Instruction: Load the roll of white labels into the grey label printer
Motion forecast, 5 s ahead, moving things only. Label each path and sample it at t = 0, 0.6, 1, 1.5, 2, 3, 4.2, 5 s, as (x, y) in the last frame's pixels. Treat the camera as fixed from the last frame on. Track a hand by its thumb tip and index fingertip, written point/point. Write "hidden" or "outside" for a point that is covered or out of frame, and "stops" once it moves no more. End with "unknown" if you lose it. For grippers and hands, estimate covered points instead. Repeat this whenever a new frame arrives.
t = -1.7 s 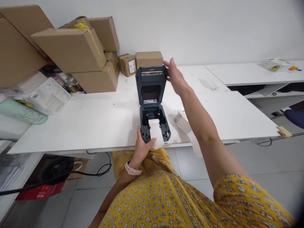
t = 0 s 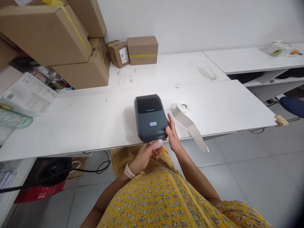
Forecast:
grey label printer: (151, 118) (150, 116) (152, 117) (148, 110) (148, 105) (149, 105) (148, 104) (147, 103)
small white paper roll: hidden hidden (154, 139) (154, 139) (149, 118) (214, 89) hidden (186, 102)
large roll of white labels: (182, 111) (182, 111) (182, 111) (182, 111) (182, 111) (182, 111) (180, 110) (150, 114)
left hand: (160, 141)/(164, 147) (161, 141)/(162, 147) (127, 139)/(138, 142) (141, 117)/(135, 110) (142, 117)/(135, 108) (137, 118)/(135, 107) (138, 118)/(134, 107) (138, 118)/(132, 107)
right hand: (166, 127)/(168, 113) (152, 133)/(150, 125) (175, 125)/(171, 112) (162, 89)/(159, 78) (147, 113)/(145, 116) (214, 84)/(216, 81) (175, 122)/(165, 108) (148, 121)/(144, 110)

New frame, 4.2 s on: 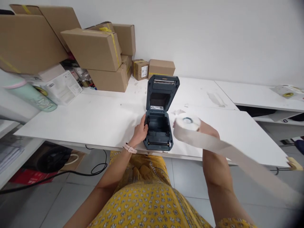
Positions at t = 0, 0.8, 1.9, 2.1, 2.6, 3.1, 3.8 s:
grey label printer: (159, 115) (159, 114) (159, 113) (160, 113) (159, 115) (160, 115) (158, 128)
large roll of white labels: (187, 127) (157, 125) (157, 124) (157, 124) (157, 125) (158, 126) (157, 158)
left hand: (147, 125)/(145, 115) (146, 125)/(143, 114) (146, 125)/(145, 117) (146, 125)/(145, 116) (140, 143)/(139, 141) (159, 156)/(158, 161) (158, 163)/(157, 168)
right hand: (181, 136)/(173, 122) (155, 130)/(153, 120) (152, 152)/(150, 141) (152, 153)/(150, 141) (177, 113)/(173, 105) (181, 78)/(174, 73) (169, 134)/(167, 125)

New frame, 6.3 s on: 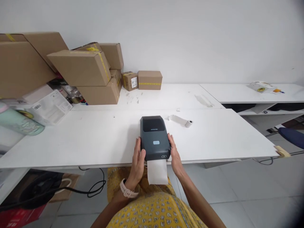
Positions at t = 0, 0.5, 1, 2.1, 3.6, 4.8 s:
grey label printer: (155, 137) (156, 131) (153, 124) stops
small white paper roll: (188, 124) (188, 124) (188, 124) (188, 124) (219, 143) (152, 138)
large roll of white labels: (157, 172) (157, 172) (157, 172) (154, 132) (183, 136) (183, 136)
left hand: (143, 149)/(139, 137) (134, 135)/(137, 126) (143, 137)/(140, 132) (142, 137)/(142, 133) (142, 137)/(145, 135) (145, 135)/(142, 128)
right hand: (172, 147)/(169, 135) (176, 136)/(167, 119) (162, 80)/(161, 78) (153, 139)/(144, 126) (212, 139)/(191, 140) (153, 139)/(151, 138)

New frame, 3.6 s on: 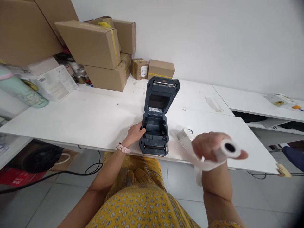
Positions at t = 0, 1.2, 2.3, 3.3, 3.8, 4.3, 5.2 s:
grey label printer: (157, 118) (157, 116) (158, 115) (158, 117) (157, 130) stops
small white paper roll: (227, 150) (153, 131) (156, 132) (155, 132) hidden hidden hidden
left hand: (143, 129)/(146, 127) (147, 127)/(144, 120) (151, 130)/(152, 129) (151, 145)/(137, 128) (154, 152)/(136, 129) (152, 142)/(144, 127) (161, 156)/(163, 162)
right hand: (220, 145)/(195, 141) (154, 133)/(152, 131) (159, 147)/(152, 144) (186, 74)/(173, 75) (167, 143)/(165, 138) (164, 144)/(170, 133) (166, 147)/(162, 138)

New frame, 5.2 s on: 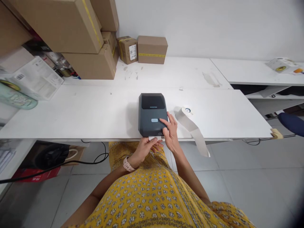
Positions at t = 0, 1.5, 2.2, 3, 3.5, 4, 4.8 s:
grey label printer: (153, 115) (152, 100) stops
small white paper roll: hidden (153, 116) (152, 116) (190, 99) (183, 102) stops
large roll of white labels: (186, 115) (186, 115) (186, 115) (186, 115) (187, 111) (172, 110) (145, 109)
left hand: (160, 137)/(162, 142) (144, 113)/(140, 106) (141, 114)/(138, 102) (140, 113)/(139, 103) (140, 114)/(139, 103) (140, 113)/(138, 102) (140, 113)/(136, 102)
right hand: (164, 128)/(159, 120) (173, 53)/(175, 41) (153, 119)/(146, 114) (185, 101)/(190, 98) (190, 117)/(191, 109) unknown

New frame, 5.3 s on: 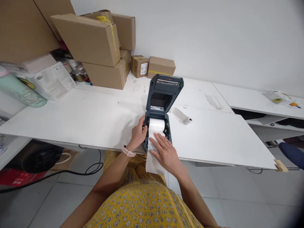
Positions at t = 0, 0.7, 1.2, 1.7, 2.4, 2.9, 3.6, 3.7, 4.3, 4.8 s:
grey label printer: (160, 114) (160, 114) (160, 115) (161, 124) (160, 130) stops
large roll of white labels: (157, 125) (158, 125) (158, 125) (158, 126) (157, 163) (157, 163) (158, 166) (158, 165) stops
left hand: (146, 126)/(145, 115) (146, 125)/(146, 116) (153, 142)/(144, 129) (153, 148)/(140, 132) (155, 142)/(150, 130) (154, 142)/(149, 130) (160, 164)/(159, 164) (158, 163)/(157, 164) (146, 142)/(144, 130) (149, 143)/(146, 127)
right hand: (151, 151)/(149, 138) (153, 154)/(150, 143) (181, 117)/(178, 110) (185, 110)/(175, 107) (168, 141)/(172, 131) (168, 141)/(173, 130) (169, 141)/(174, 131) (169, 142)/(174, 131) (162, 144)/(160, 136) (177, 144)/(175, 129)

